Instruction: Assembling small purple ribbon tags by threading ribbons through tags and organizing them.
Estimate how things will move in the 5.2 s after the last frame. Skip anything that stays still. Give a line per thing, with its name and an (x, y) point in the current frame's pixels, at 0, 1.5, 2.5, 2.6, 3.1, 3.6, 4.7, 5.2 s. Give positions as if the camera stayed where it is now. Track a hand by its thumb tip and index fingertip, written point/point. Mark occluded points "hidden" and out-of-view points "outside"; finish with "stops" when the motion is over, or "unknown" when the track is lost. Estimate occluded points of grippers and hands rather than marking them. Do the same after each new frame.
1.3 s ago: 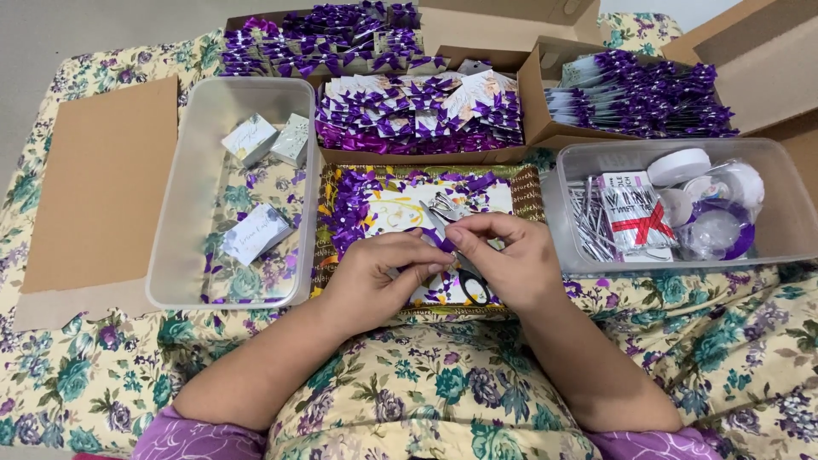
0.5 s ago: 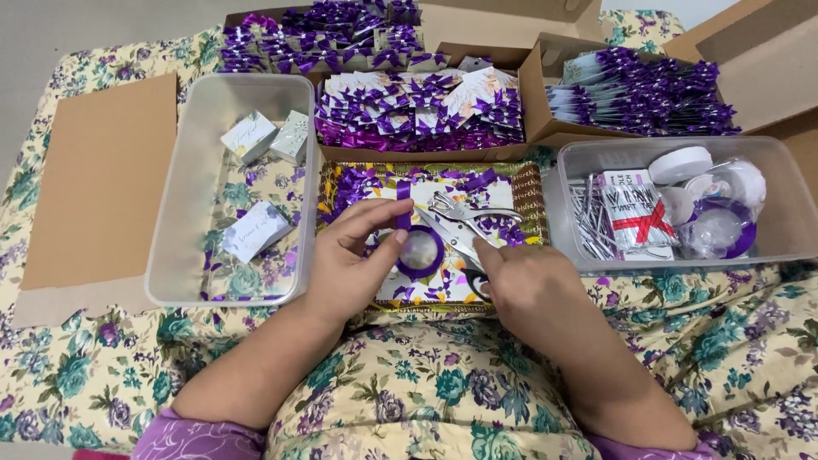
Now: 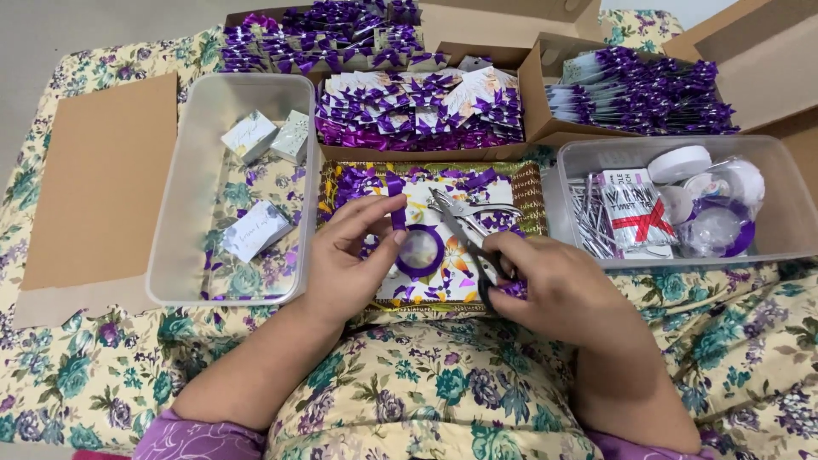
black-handled scissors: (476, 252) (485, 230) (485, 211) (481, 211) (484, 209) (452, 243) (455, 260) (456, 246)
short purple ribbon piece: (397, 204) (405, 192) (433, 251) (426, 253) (434, 254) (407, 240) (422, 262) (418, 242)
left hand: (402, 234)/(403, 199) (410, 253)/(417, 198) (420, 250)/(421, 223) (432, 267)/(435, 232) (432, 259)/(437, 241) (415, 246)/(418, 244) (418, 260)/(421, 257) (413, 250)/(418, 242)
right hand: (494, 295)/(484, 248) (471, 264)/(467, 235) (453, 253)/(465, 224) (451, 256)/(461, 225) (449, 254)/(461, 224) (441, 285)/(459, 237) (466, 288)/(467, 256) (463, 281)/(473, 254)

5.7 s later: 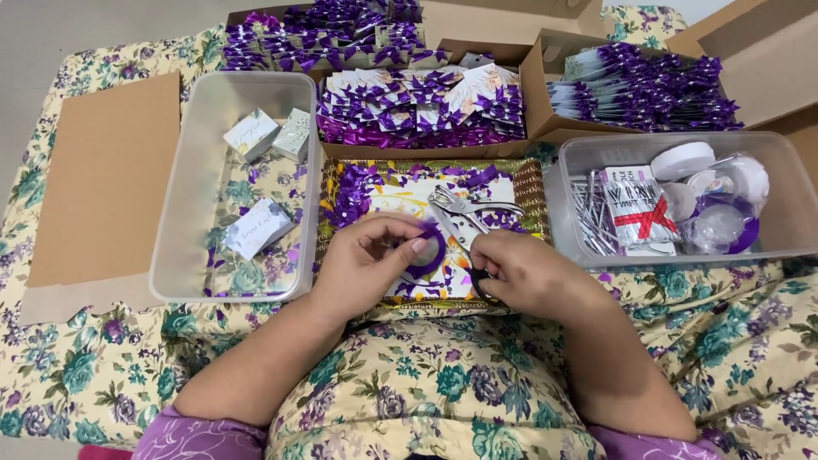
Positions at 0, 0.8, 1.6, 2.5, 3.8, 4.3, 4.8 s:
short purple ribbon piece: (427, 233) (445, 258) (448, 269) (444, 234) (440, 242) stops
left hand: (422, 244)/(423, 238) (425, 258)/(430, 255) (424, 280)/(429, 275) (440, 244)/(436, 235) (433, 246)/(429, 217) (436, 259)/(430, 232) (429, 252)/(429, 239)
right hand: (484, 283)/(483, 268) (470, 257)/(453, 254) (470, 269)/(463, 265) (454, 244)/(461, 238) (450, 250)/(461, 231) (455, 249)/(461, 226) (497, 231)/(494, 210)

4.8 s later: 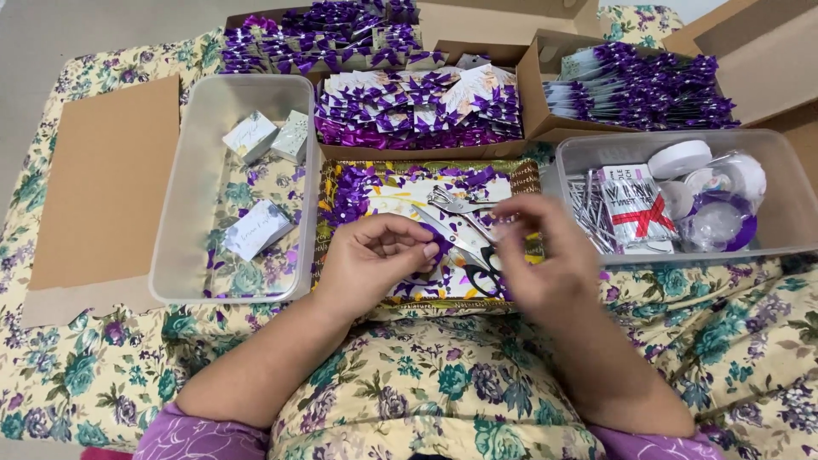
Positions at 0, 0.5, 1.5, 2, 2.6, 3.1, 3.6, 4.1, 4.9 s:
silver twist tie: hidden hidden (441, 232) (432, 235) (444, 271) (448, 274) (443, 280) (436, 279) (435, 272)
left hand: (429, 252)/(429, 238) (428, 256)/(430, 241) (431, 254)/(431, 237) (425, 254)/(426, 240) (432, 268)/(432, 251) (431, 268)/(434, 254) (426, 264)/(429, 250) (425, 264)/(427, 247) (430, 258)/(432, 242)
right hand: (497, 230)/(494, 209) (599, 229)/(598, 225) (461, 256)/(449, 224) (451, 278)/(438, 225) (448, 273)/(447, 245) (448, 259)/(442, 237) (444, 259)/(438, 246) (449, 263)/(439, 259) (445, 259)/(439, 252)

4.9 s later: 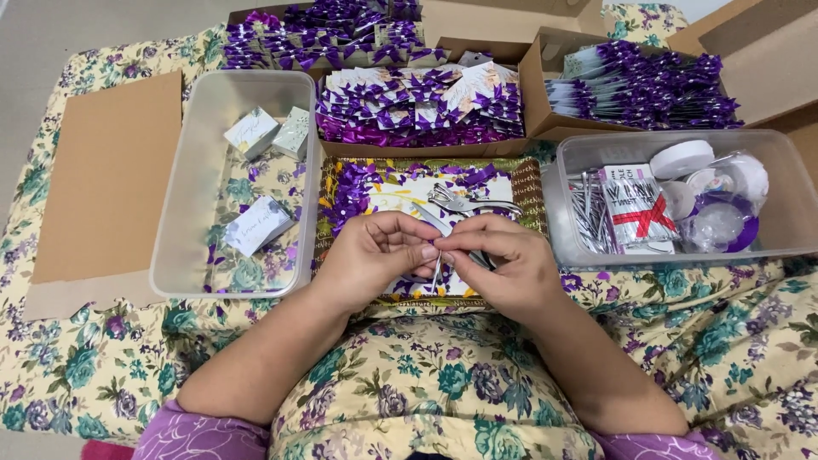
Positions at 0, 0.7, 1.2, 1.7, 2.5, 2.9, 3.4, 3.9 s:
silver twist tie: (437, 268) (433, 258) (435, 254) (431, 260) (438, 259) (439, 259) (445, 252) (446, 248)
left hand: (433, 254)/(434, 238) (430, 243)/(428, 220) (431, 245)/(430, 228) (431, 240)/(425, 229) (435, 244)/(432, 233) stops
right hand: (447, 255)/(441, 247) (437, 272)/(437, 266) (439, 275)/(439, 268) (435, 277)/(434, 272) (442, 258)/(438, 274) (441, 262)/(441, 278) (448, 254)/(456, 214) (457, 256)/(451, 247)

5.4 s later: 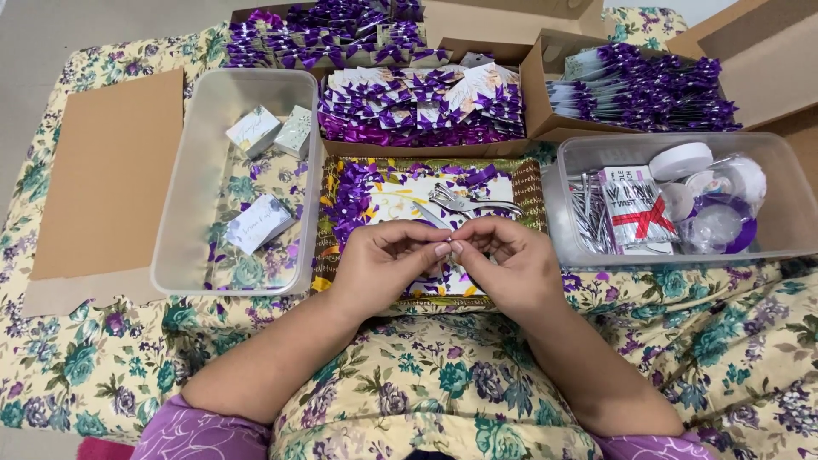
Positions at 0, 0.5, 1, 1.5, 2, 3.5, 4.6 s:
left hand: (443, 252)/(445, 237) (443, 251)/(443, 239) (433, 237)/(435, 228) (433, 237)/(433, 229) (433, 243)/(434, 233) (450, 253)/(449, 229) (443, 252)/(446, 241)
right hand: (456, 251)/(456, 240) (458, 244)/(453, 241) (450, 258)/(447, 254) (450, 256)/(445, 257) (452, 256)/(447, 261) (458, 246)/(453, 246) (459, 244)/(457, 255)

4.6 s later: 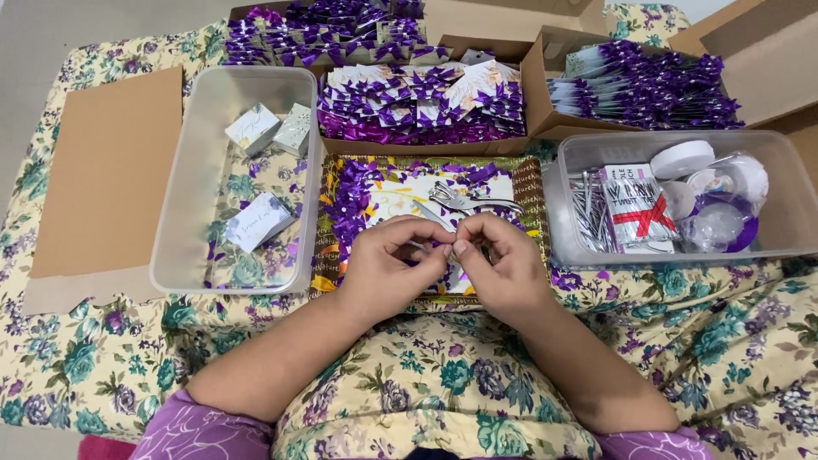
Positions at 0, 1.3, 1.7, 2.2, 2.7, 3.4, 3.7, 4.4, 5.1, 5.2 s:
short purple ribbon piece: (452, 245) (441, 254) (439, 255) (445, 239) (447, 230) (440, 231) (441, 226) (447, 231) (449, 244) (449, 244)
left hand: (444, 251)/(447, 240) (443, 256)/(439, 248) (443, 261)/(431, 257) (437, 253)/(437, 238) (441, 232)/(445, 224) (433, 223)/(437, 215) (428, 223)/(437, 209) (438, 240)/(444, 227) (444, 253)/(444, 244) (446, 254)/(445, 245)
right hand: (460, 243)/(457, 253) (450, 246)/(441, 251) (446, 249)/(435, 256) (454, 243)/(447, 240) (462, 234)/(453, 229) (445, 253)/(437, 251) (450, 250)/(446, 245) (452, 242)/(453, 226) (461, 239)/(452, 254) (463, 238)/(455, 253)

